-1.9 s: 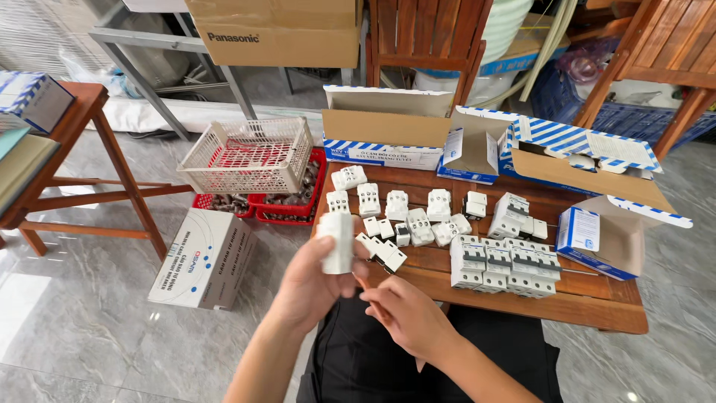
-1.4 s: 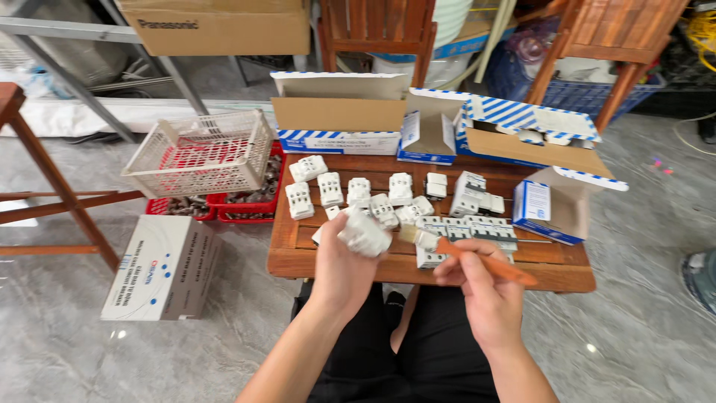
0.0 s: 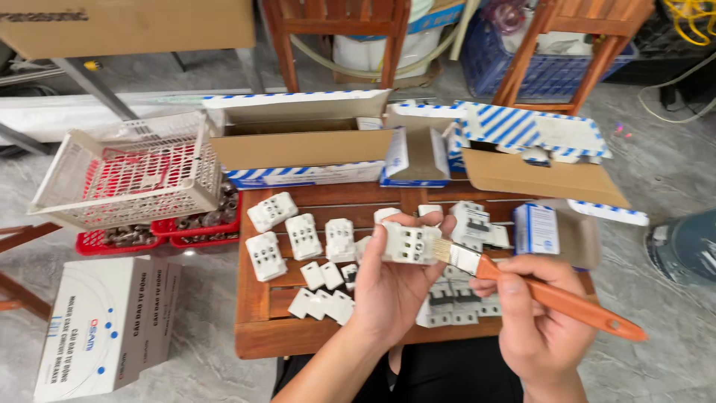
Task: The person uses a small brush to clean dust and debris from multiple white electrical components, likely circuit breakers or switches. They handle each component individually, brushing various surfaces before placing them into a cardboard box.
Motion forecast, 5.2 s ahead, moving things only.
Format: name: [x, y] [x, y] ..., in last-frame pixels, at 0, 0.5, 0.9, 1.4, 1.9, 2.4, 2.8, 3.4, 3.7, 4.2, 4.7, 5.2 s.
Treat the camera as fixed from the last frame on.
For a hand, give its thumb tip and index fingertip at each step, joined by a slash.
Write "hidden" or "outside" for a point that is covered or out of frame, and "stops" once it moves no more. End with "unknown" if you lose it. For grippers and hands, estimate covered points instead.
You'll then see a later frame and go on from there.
small paintbrush with orange handle: [537, 291] [526, 288] [542, 296] [547, 290] [525, 317] [539, 322] [530, 346] [512, 364] [517, 357] [505, 361] [488, 378] [491, 373]
white double socket module: [411, 244] [397, 244] [424, 242] [455, 233] [414, 270] [417, 282] [409, 285] [411, 292] [413, 297] [415, 295] [410, 301] [414, 304]
left hand: [383, 226]/[413, 228] [362, 225]/[400, 223] [388, 231]/[422, 225] [411, 221]/[459, 219] [375, 256]/[416, 254] [378, 265]/[421, 265] [366, 268]/[413, 268] [368, 272]/[414, 273] [372, 280]/[414, 274] [377, 277]/[417, 286] [379, 280]/[400, 296] [393, 302]/[400, 275]
right hand: [508, 275]/[505, 263] [499, 275]/[496, 264] [510, 275]/[503, 268] [511, 271]/[511, 265] [495, 295]/[493, 289] [500, 308]/[496, 297] [492, 320]/[491, 312] [477, 335]/[477, 328] [482, 333]/[480, 324] [473, 339]/[468, 332] [456, 354]/[451, 347] [461, 350]/[456, 344]

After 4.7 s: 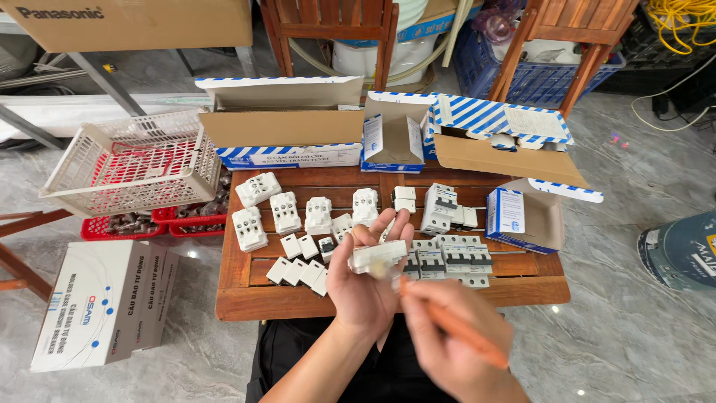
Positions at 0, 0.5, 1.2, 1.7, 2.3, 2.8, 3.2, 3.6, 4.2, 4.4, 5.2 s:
small paintbrush with orange handle: [439, 315] [442, 310] [442, 320] [461, 302] [433, 321] [439, 316] [430, 325] [485, 300] [467, 305] [445, 322] [451, 324]
white double socket module: [378, 257] [382, 260] [382, 248] [387, 245] [394, 258] [390, 260] [396, 264] [395, 258] [404, 257] [408, 257] [411, 263]
left hand: [350, 237]/[370, 253] [362, 257]/[370, 234] [348, 223]/[369, 233] [329, 227]/[384, 223] [352, 231]/[391, 239] [346, 234]/[387, 247] [344, 232]/[395, 242] [417, 286]/[406, 242] [420, 269]/[414, 235] [402, 284]/[406, 247] [421, 288]/[418, 248]
right hand: [411, 294]/[408, 288] [416, 290]/[412, 287] [412, 298]/[407, 284] [430, 280]/[429, 274] [400, 303]/[400, 297] [408, 301]/[405, 293] [403, 306]/[400, 302] [456, 278]/[453, 274] [439, 287]/[435, 280] [412, 303]/[409, 295] [421, 308]/[417, 300]

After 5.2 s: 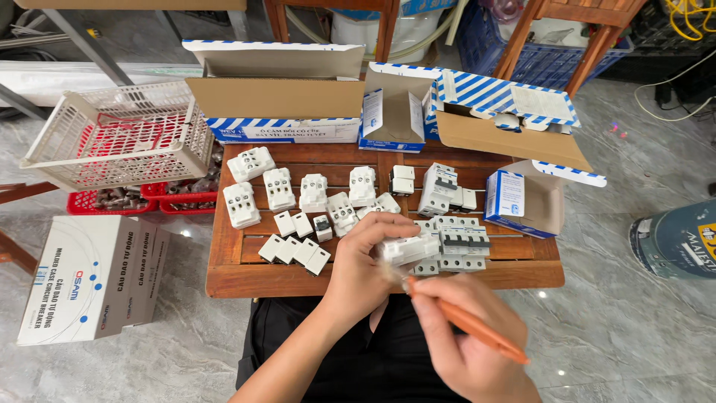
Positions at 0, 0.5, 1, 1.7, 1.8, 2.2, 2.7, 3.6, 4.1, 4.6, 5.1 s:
small paintbrush with orange handle: [451, 312] [463, 301] [519, 290] [461, 302] [491, 282] [484, 289] [450, 310] [505, 284] [479, 292] [497, 287] [494, 270]
left hand: [419, 275]/[418, 234] [408, 260]/[412, 227] [419, 257]/[404, 212] [414, 267]/[407, 225] [407, 269]/[409, 224] [402, 268]/[410, 224] [408, 270]/[404, 224] [420, 267]/[398, 224] [418, 264]/[399, 252] [415, 264]/[397, 224] [393, 270]/[405, 226]
right hand: [420, 296]/[417, 288] [435, 281]/[432, 277] [491, 266]/[486, 260] [430, 283]/[425, 277] [463, 259]/[460, 254] [454, 268]/[448, 261] [424, 296]/[418, 288] [478, 263]/[473, 258] [455, 275]/[446, 270] [470, 267]/[466, 262] [469, 257]/[463, 253]

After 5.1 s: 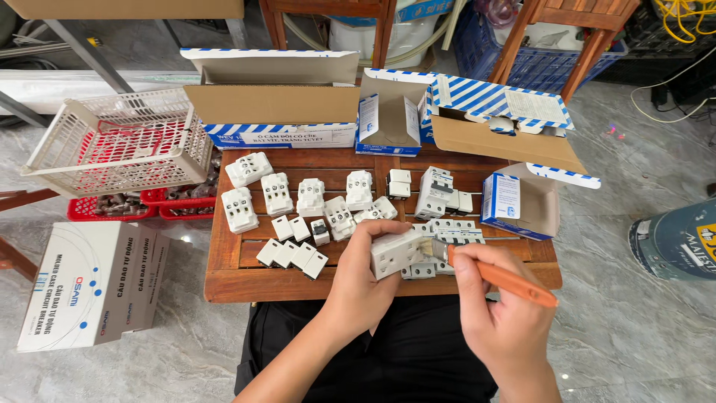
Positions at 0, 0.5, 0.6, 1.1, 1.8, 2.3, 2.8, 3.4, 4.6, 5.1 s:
small paintbrush with orange handle: [488, 272] [464, 292] [492, 268] [498, 261] [524, 275] [507, 259] [506, 247] [481, 282] [311, 50] [279, 49]
white double socket module: [401, 252] [405, 260] [399, 263] [399, 267] [400, 258] [394, 252] [388, 243] [366, 228] [283, 77] [253, 75]
left hand: [389, 274]/[400, 229] [388, 263]/[403, 221] [374, 269]/[398, 221] [399, 258]/[413, 241] [404, 280]/[425, 241] [404, 285]/[418, 235] [400, 268]/[403, 211] [339, 214]/[355, 204] [299, 125]/[272, 61] [253, 133]/[245, 126]
right hand: [463, 259]/[457, 256] [433, 281]/[425, 276] [462, 259]/[451, 256] [475, 248]/[466, 249] [488, 257]/[481, 254] [474, 245]/[465, 240] [475, 233]/[467, 228] [452, 263]/[445, 257] [287, 80]/[293, 55] [259, 80]/[265, 65]

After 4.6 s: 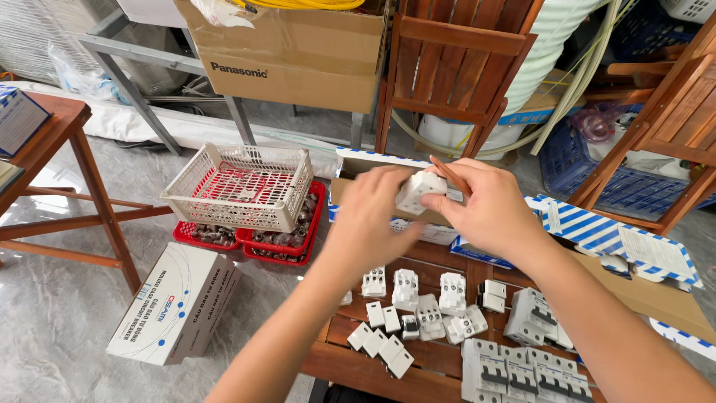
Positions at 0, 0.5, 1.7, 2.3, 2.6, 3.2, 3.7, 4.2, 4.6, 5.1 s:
small paintbrush with orange handle: [451, 176] [414, 161] [365, 173] [362, 180] [373, 172] [544, 318] [560, 378] outside outside outside
white double socket module: [421, 191] [387, 178] [351, 183] [348, 188] [348, 185] hidden hidden hidden hidden hidden
white double socket module: [355, 248] [355, 248] [355, 248] [355, 248] [355, 248] [355, 245] [451, 323] [489, 370] [498, 390] [497, 389]
left hand: [417, 228]/[412, 175] [367, 219]/[361, 211] [354, 227]/[353, 226] [345, 217]/[351, 210] [337, 215]/[347, 186] [349, 256]/[351, 231] [461, 330]/[448, 317] [481, 354]/[505, 333] [488, 351]/[521, 369] [488, 357]/[521, 367]
right hand: [425, 195]/[432, 174] [391, 183]/[396, 169] [357, 188]/[363, 178] [358, 189]/[373, 191] [367, 181]/[371, 183] [502, 312]/[486, 309] [567, 351]/[508, 351] outside outside outside

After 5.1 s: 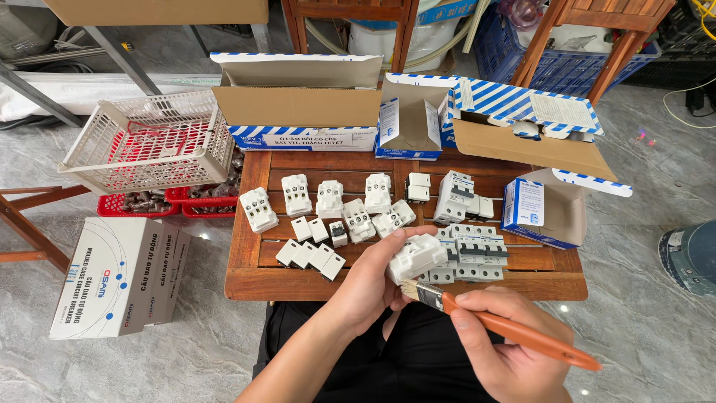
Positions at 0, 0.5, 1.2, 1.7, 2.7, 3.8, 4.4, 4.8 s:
small paintbrush with orange handle: [497, 324] [482, 330] [541, 307] [515, 331] [530, 321] [454, 356] [533, 337] [446, 366]
white double socket module: [416, 257] [419, 259] [415, 259] [416, 261] [417, 267] [425, 269] [418, 281] [418, 271]
left hand: [405, 231]/[439, 234] [408, 229]/[444, 234] [406, 231]/[434, 227] [407, 234]/[433, 244] [400, 253]/[432, 235] [413, 263]/[433, 251] [428, 271]/[434, 253] [414, 257]/[437, 238]
right hand: [460, 306]/[464, 300] [446, 313]/[445, 302] [506, 271]/[507, 275] [472, 293]/[468, 286] [493, 292]/[492, 285] [425, 342]/[426, 333] [493, 303]/[493, 295] [422, 351]/[420, 341]

